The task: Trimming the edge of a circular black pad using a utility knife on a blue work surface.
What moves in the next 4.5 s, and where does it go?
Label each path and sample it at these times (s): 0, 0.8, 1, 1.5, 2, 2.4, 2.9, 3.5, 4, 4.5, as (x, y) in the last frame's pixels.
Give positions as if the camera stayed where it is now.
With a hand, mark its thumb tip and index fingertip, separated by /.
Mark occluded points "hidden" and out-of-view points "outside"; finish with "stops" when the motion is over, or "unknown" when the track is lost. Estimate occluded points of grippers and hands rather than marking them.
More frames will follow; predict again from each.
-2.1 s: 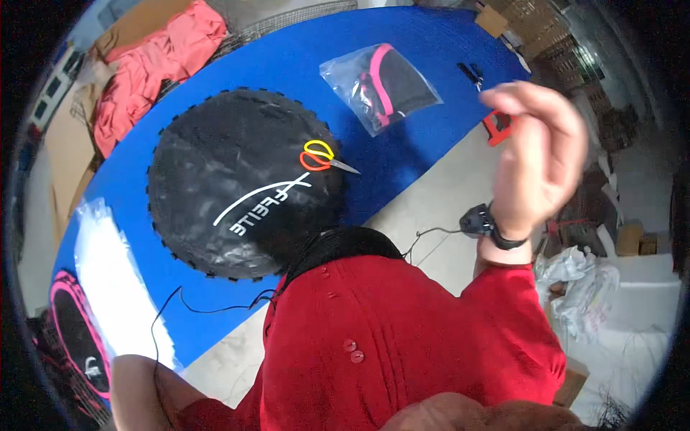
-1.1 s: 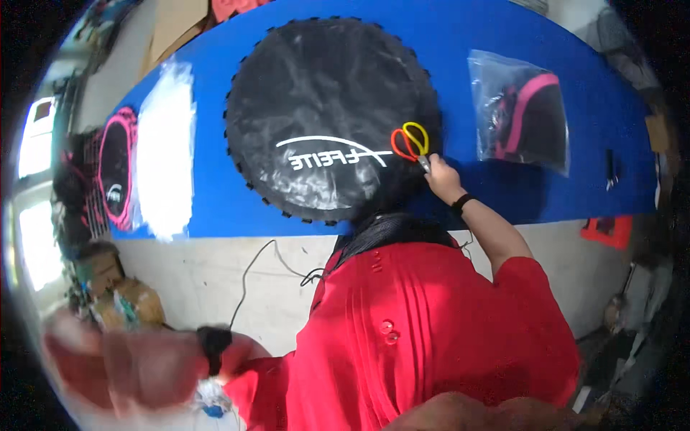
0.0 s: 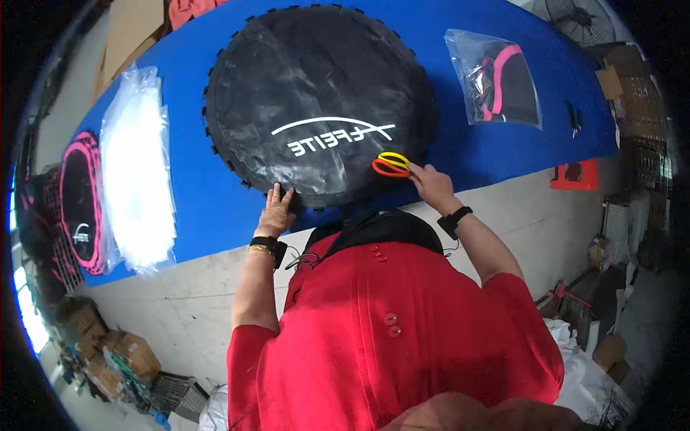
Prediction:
scissors with red and yellow handles: (400, 168) (396, 175) (390, 161) (391, 171) (402, 125) (412, 103) (413, 94) (417, 101) (419, 105) (407, 105)
left hand: (292, 220)/(291, 188) (294, 218)/(289, 188) (293, 217)/(289, 188) (294, 216)/(288, 187) (307, 222)/(295, 195) (310, 227)/(298, 200) (314, 226)/(298, 200) stops
right hand: (414, 179)/(412, 168) (414, 188)/(407, 179) (408, 173)/(402, 165) (411, 182)/(403, 171) (417, 140)/(413, 127) (423, 121)/(421, 113) (420, 110)/(420, 108) (421, 117)/(422, 114) (424, 122)/(425, 117) (419, 121)/(416, 113)

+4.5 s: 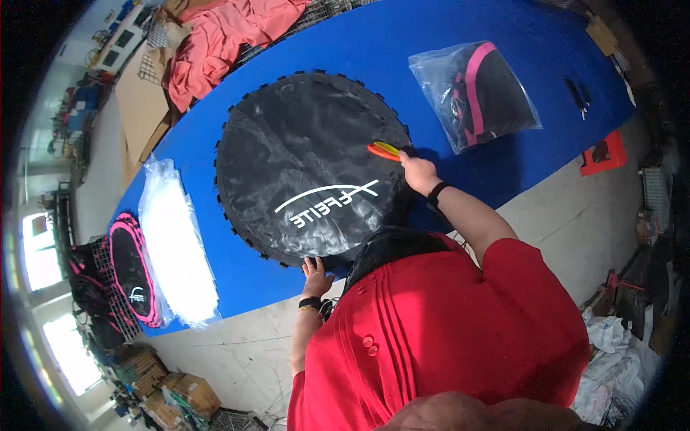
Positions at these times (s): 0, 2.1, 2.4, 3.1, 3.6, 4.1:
scissors with red and yellow handles: (390, 153) (401, 157) (400, 144) (382, 117) (391, 135) (391, 127)
left hand: (335, 279)/(316, 258) (335, 260)/(315, 251) stops
right hand: (406, 165)/(403, 157) (404, 172)/(409, 171) (403, 156)/(408, 155) (388, 127)/(393, 124) (396, 144)/(400, 138) (395, 139)/(402, 136)

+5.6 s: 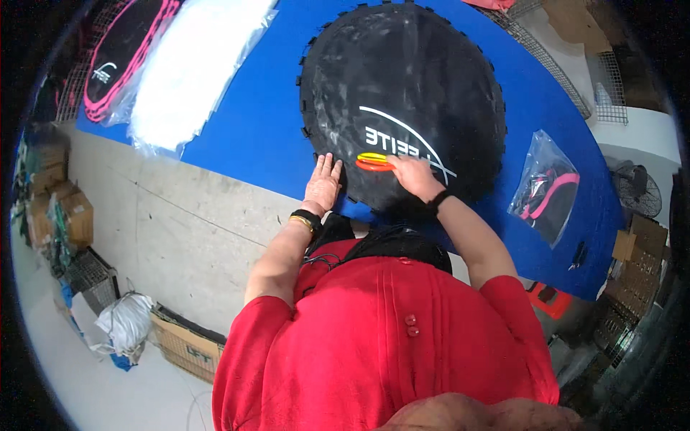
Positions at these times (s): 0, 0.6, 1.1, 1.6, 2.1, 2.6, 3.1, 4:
scissors with red and yellow handles: (381, 163) (336, 135) (343, 134) (386, 185) (395, 191) (403, 174) (437, 189) (450, 196)
left hand: (339, 186)/(339, 161) (342, 199)/(345, 167) (338, 198)/(344, 165) (330, 197)/(341, 165) unknown
right hand: (396, 170)/(391, 161) (351, 141)/(351, 136) (358, 140)/(359, 137) (395, 194)/(395, 188) (406, 201)/(407, 197) (409, 189)/(411, 184) (438, 204)/(440, 201) (450, 208)/(450, 207)

